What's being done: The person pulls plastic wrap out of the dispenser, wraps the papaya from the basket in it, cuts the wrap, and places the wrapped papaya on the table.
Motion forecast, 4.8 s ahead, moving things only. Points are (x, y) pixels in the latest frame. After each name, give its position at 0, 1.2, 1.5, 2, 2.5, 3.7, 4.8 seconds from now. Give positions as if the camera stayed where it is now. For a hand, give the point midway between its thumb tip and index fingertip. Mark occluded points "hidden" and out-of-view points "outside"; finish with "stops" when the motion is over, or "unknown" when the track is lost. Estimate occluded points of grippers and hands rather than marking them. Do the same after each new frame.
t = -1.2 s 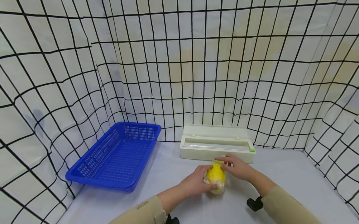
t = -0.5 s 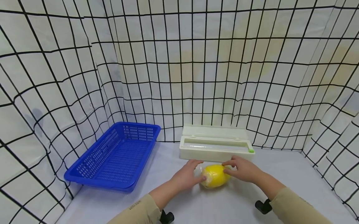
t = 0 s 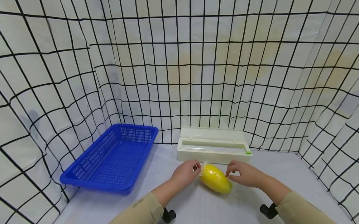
left hand: (193, 169) (205, 168) (205, 185) (207, 199) (210, 191) (207, 182) (208, 179)
right hand: (219, 177) (218, 178) (223, 188) (219, 197) (219, 195) (215, 184) (212, 180)

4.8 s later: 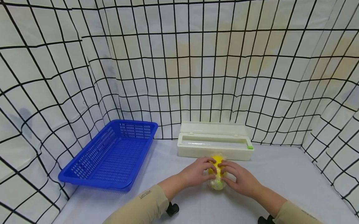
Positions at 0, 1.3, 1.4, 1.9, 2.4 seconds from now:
left hand: (209, 176) (202, 163) (200, 161) (198, 160) unknown

